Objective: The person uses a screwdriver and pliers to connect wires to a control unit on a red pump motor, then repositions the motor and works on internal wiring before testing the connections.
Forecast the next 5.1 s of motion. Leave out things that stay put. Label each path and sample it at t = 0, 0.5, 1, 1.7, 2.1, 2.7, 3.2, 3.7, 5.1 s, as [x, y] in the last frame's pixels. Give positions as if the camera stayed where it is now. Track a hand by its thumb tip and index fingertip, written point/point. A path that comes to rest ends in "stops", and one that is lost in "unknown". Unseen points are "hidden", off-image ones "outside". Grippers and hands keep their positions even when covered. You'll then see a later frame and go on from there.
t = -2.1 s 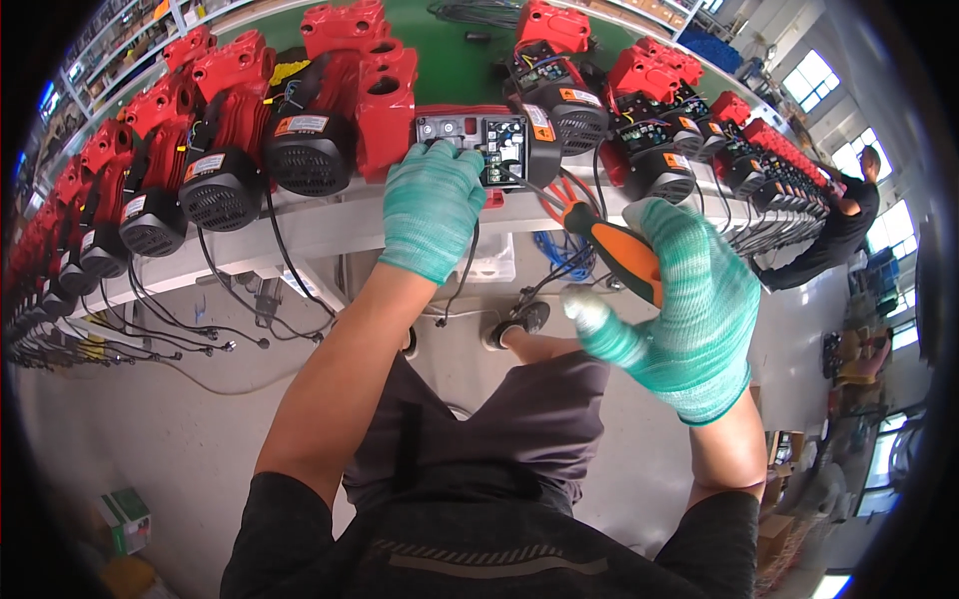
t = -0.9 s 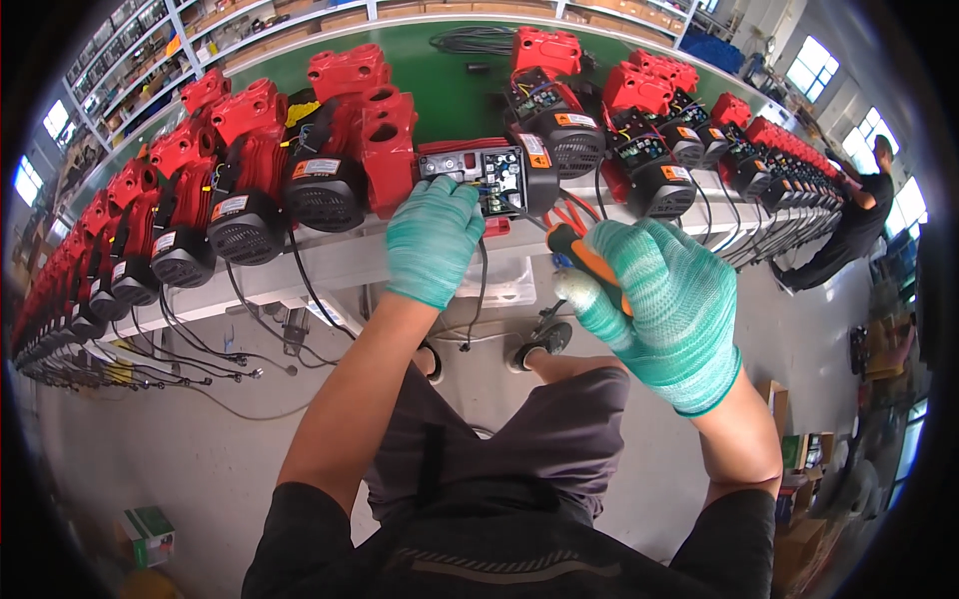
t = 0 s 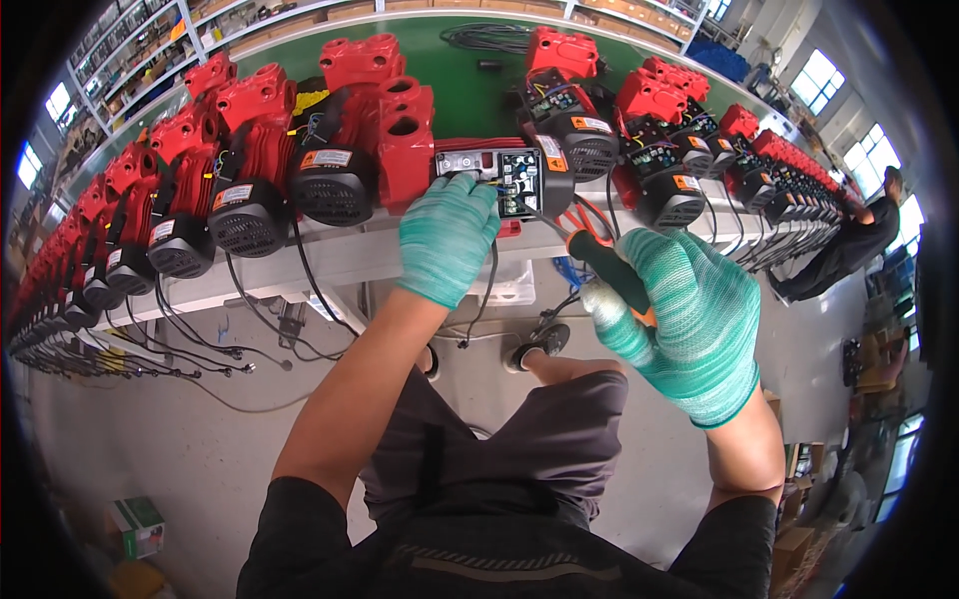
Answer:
right hand: [595, 298]/[616, 247] [591, 312]/[617, 245] [603, 302]/[631, 269] [606, 301]/[618, 245] [614, 289]/[620, 237] [613, 301]/[614, 241] [616, 303]/[612, 241] [605, 318]/[601, 261] [603, 312]/[603, 249]

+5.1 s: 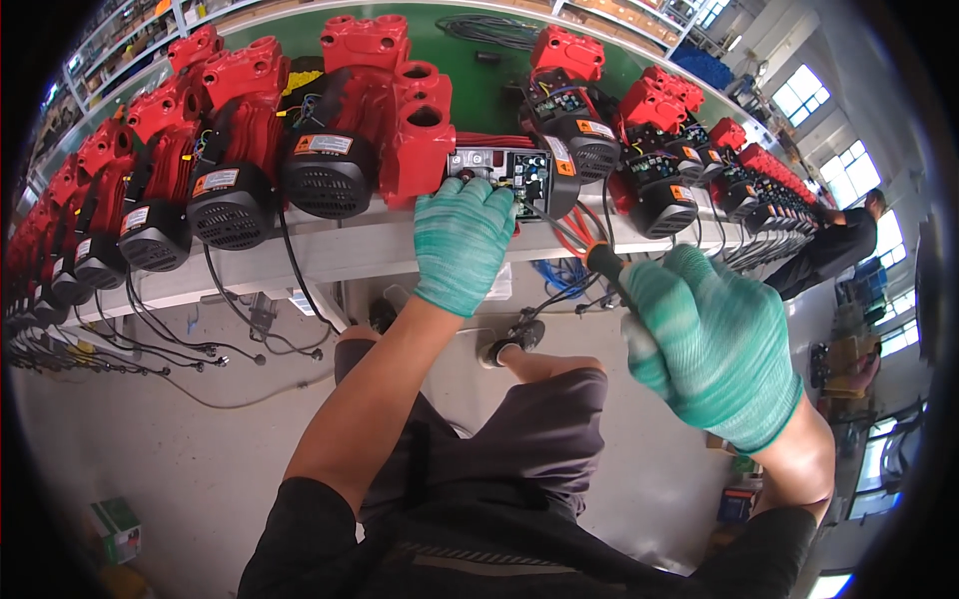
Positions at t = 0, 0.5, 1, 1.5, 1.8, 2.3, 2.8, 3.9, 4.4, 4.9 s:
orange and black screwdriver: [601, 259] [612, 246] [607, 251] [606, 262] [620, 249] [602, 243] [603, 236] [594, 230] [591, 228] [634, 338]
right hand: [631, 327]/[638, 266] [638, 309]/[654, 251] [642, 314]/[657, 245] [648, 298]/[641, 261] [641, 280]/[633, 233] [641, 283]/[618, 231] [646, 267]/[635, 245] [632, 267]/[622, 248] [605, 254]/[591, 247] [637, 353]/[629, 319]

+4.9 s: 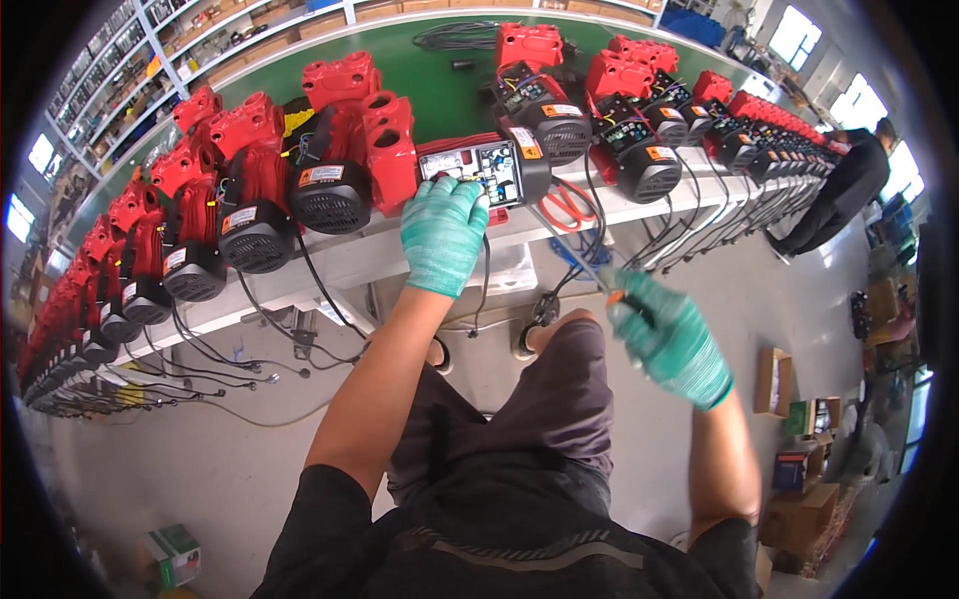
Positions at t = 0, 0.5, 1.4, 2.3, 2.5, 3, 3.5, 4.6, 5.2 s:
orange and black screwdriver: [614, 297] [617, 336] [498, 231] [521, 244] [521, 247] [510, 247] [533, 253] [490, 249] [490, 250]
thin red wire: hidden [453, 208] [441, 223] [471, 226] [467, 225] [464, 227] [464, 219] stops
left hand: [480, 203]/[475, 189] [465, 216]/[454, 182] [447, 244]/[425, 214] [471, 243]/[472, 223] [467, 241]/[470, 229] stops
right hand: [619, 310]/[608, 279] [617, 343]/[605, 328] [465, 224]/[464, 222] [490, 239]/[484, 244] [493, 237]/[488, 244] [487, 240]/[485, 217] [501, 240]/[504, 229] [484, 252]/[487, 244] [488, 249]/[491, 231]

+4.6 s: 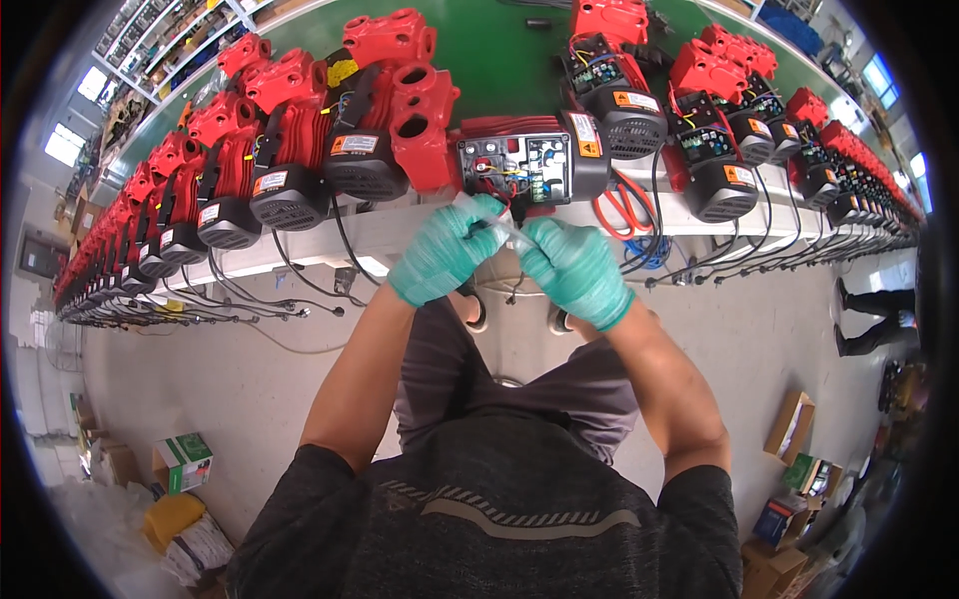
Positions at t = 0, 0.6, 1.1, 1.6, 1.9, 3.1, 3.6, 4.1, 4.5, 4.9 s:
orange and black screwdriver: [527, 246] [527, 246] [565, 258] [541, 242] [558, 245] [628, 373] [633, 376] [715, 336] [642, 281] [633, 280]
thin red wire: [505, 210] [505, 207] [510, 210] [505, 213] [508, 212] [513, 193] [513, 186] [529, 188] stops
left hand: [503, 232]/[505, 221] [503, 229]/[506, 223] [508, 228]/[511, 221] [503, 230]/[506, 221] [506, 229]/[509, 219] [510, 204]/[510, 187] [506, 195]/[505, 177] [518, 199]/[518, 184] stops
right hand: [519, 248]/[525, 239] [526, 244]/[531, 226] [532, 240]/[540, 223] [517, 233]/[519, 256] [524, 233]/[531, 232] [648, 335]/[629, 320] [627, 412]/[641, 368] [725, 402]/[787, 377] [672, 320]/[730, 316] [658, 322]/[715, 318]

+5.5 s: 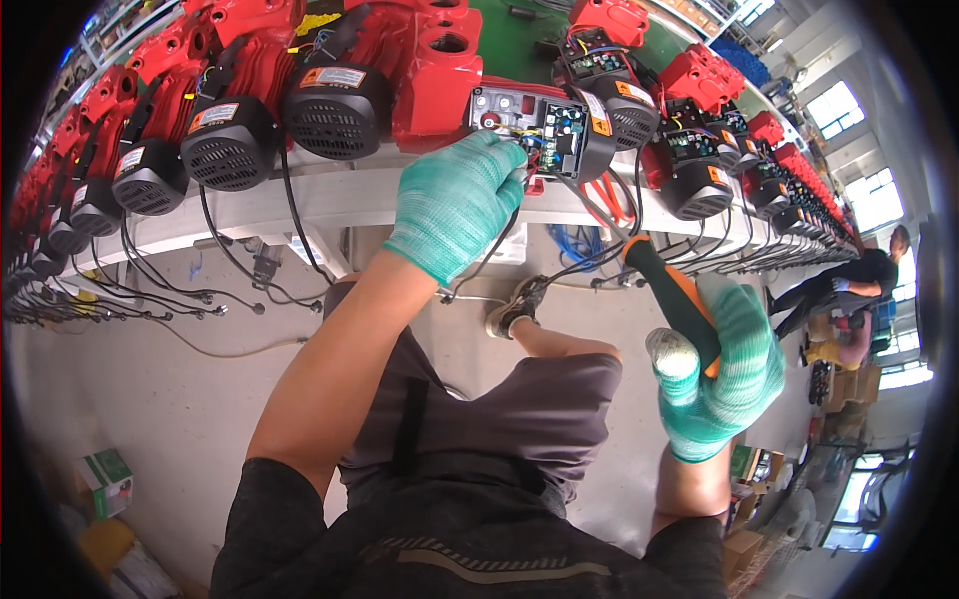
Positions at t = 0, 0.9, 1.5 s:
orange and black screwdriver: [640, 252] [655, 249] [662, 253]
right hand: [634, 330]/[709, 284] [664, 303]/[710, 258] [664, 310]/[717, 267]

